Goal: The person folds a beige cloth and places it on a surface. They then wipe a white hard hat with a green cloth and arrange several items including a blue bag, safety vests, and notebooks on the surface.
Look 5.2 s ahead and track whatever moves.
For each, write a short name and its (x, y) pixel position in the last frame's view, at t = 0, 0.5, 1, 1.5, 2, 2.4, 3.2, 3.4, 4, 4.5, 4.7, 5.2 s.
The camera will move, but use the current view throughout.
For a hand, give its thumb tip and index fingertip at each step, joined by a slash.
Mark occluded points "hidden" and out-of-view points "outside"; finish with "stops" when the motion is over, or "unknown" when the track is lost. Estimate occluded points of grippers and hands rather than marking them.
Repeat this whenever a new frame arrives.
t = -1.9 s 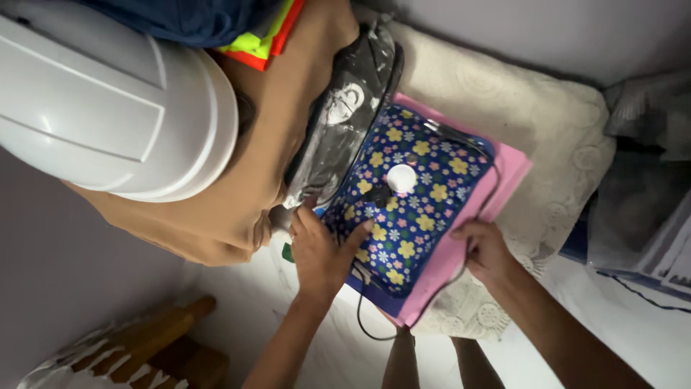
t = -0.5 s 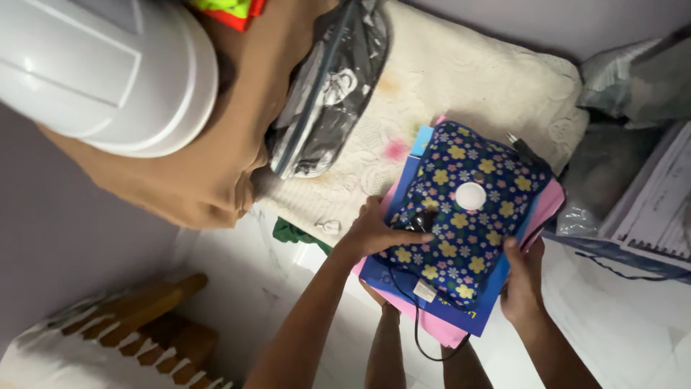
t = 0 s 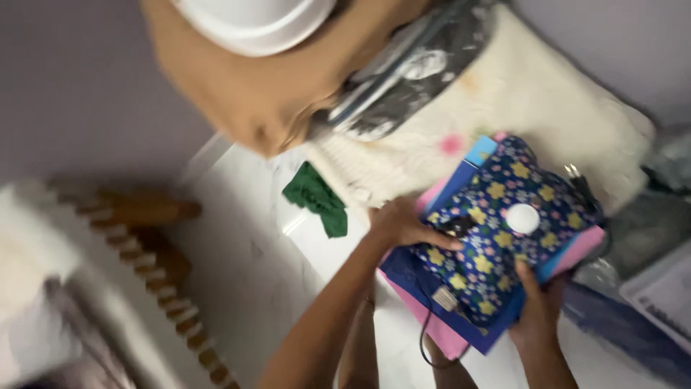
stack of notebooks with floral heating bag: (499, 238) outside outside outside outside outside hidden hidden hidden hidden hidden hidden
black and white zipper pouch: (416, 70) (416, 70) (416, 70) (416, 70) (416, 70) (416, 70) (416, 70) (416, 70) (382, 49) (504, 105) (501, 112) (498, 133)
left hand: (451, 247)/(431, 198) outside outside outside outside outside (246, 339)/(224, 327) (303, 242)/(282, 217) (339, 200)/(323, 171) (342, 190)/(315, 178) (350, 194)/(333, 199) (323, 141)/(310, 107)
right hand: (518, 258)/(535, 237) (450, 304)/(451, 267) outside outside outside outside (388, 187)/(405, 163) (401, 97)/(402, 98) (382, 56)/(386, 60) (505, 121)/(526, 107) (481, 147)/(505, 112) (411, 52)/(409, 30)

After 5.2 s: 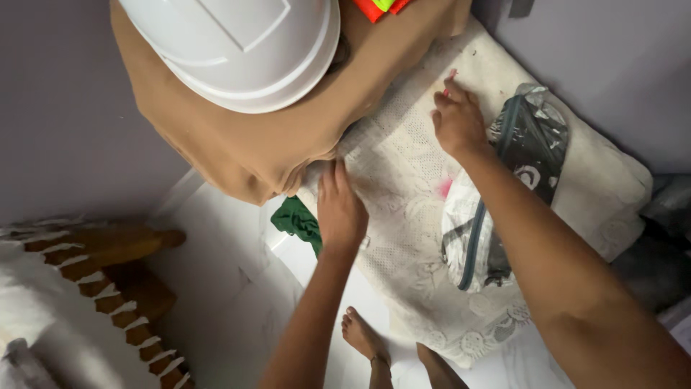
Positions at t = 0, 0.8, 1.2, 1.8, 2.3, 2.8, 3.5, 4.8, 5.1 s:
small pink pen: (450, 80) (448, 135) (454, 161) (415, 225) (378, 220) (259, 308) outside outside (417, 333)
yellow highlighter: hidden (371, 121) (416, 192) (359, 228) outside outside outside hidden hidden
small white and yellow eraser-like piece: (352, 242) (352, 242) (352, 242) (352, 242) (383, 221) (286, 277) outside (353, 323) (365, 300)
left hand: (347, 197)/(337, 163) (351, 155)/(347, 134) (384, 195)/(368, 179) (374, 237)/(366, 236) (249, 388)/(255, 378) outside outside (350, 317)/(349, 303) (359, 297)/(359, 288)
right hand: (435, 113)/(436, 93) (456, 136)/(442, 124) (460, 163)/(451, 151) (431, 218)/(421, 210) (379, 217)/(392, 209) (283, 271)/(289, 263) outside (366, 320)/(403, 352) (377, 294)/(411, 299)

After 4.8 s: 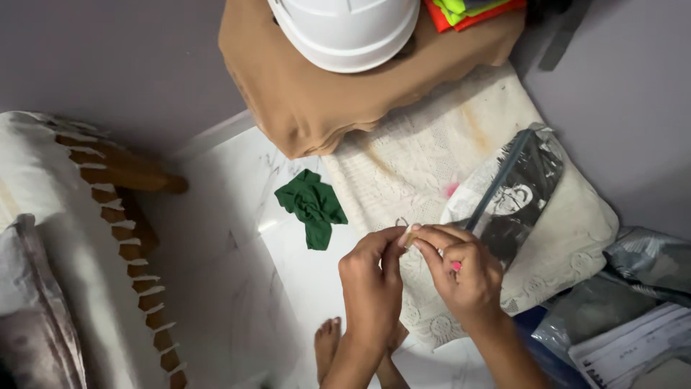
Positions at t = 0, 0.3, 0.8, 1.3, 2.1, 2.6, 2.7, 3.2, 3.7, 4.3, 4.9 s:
small pink pen: (457, 266) (463, 241) (432, 211) (424, 209) hidden hidden hidden hidden hidden (345, 259) hidden
small white and yellow eraser-like piece: (408, 236) (411, 231) (385, 237) (376, 213) (312, 135) (299, 100) (300, 103) hidden hidden hidden hidden
beige cloth: (335, 99) (335, 99) (335, 99) (332, 126) (374, 91) (386, 104) (384, 107) (349, 127) (330, 125) stops
left hand: (399, 239)/(399, 231) (403, 233)/(404, 226) (375, 229)/(380, 223) (313, 165)/(286, 162) outside/(325, 11) (317, 9)/(331, 25) (311, 27)/(325, 42) (288, 147)/(286, 149) (333, 232)/(334, 228) (338, 248)/(339, 244) (360, 229)/(355, 223)
right hand: (416, 239)/(447, 258) (418, 234)/(450, 235) (396, 240)/(420, 220) (385, 218)/(408, 211) (307, 155)/(310, 152) (296, 119)/(303, 118) (297, 134)/(306, 132) (309, 196)/(310, 192) (429, 255)/(433, 249) (347, 262)/(345, 256) (364, 252)/(364, 242)

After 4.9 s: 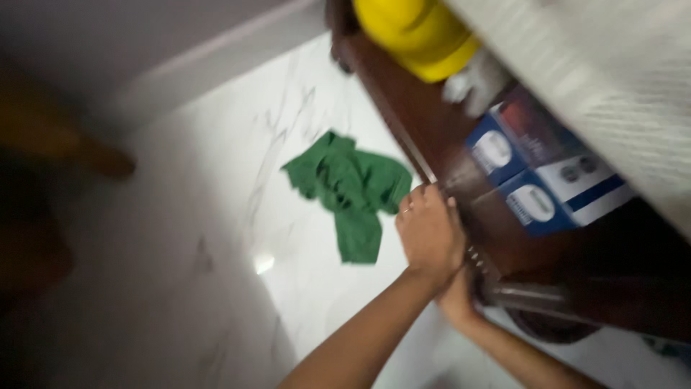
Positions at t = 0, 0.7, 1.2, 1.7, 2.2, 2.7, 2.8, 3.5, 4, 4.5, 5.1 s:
black and white zipper pouch: hidden hidden hidden hidden hidden hidden hidden (273, 380) (289, 284) hidden hidden
green cloth: (348, 189) (348, 189) (348, 189) (348, 189) (348, 189) (348, 189) (348, 189) (348, 189) (348, 189) (343, 214) outside
left hand: (452, 202)/(435, 190) (439, 112)/(426, 100) (400, 137)/(392, 123) (402, 106)/(395, 88) outside outside outside (257, 257)/(274, 237) (258, 256)/(270, 258) (259, 182)/(314, 176) outside
right hand: (441, 255)/(439, 236) (430, 139)/(436, 138) (452, 114)/(449, 117) (427, 153)/(428, 152) outside outside outside (309, 255)/(323, 222) (370, 255)/(371, 215) (378, 218)/(381, 170) outside

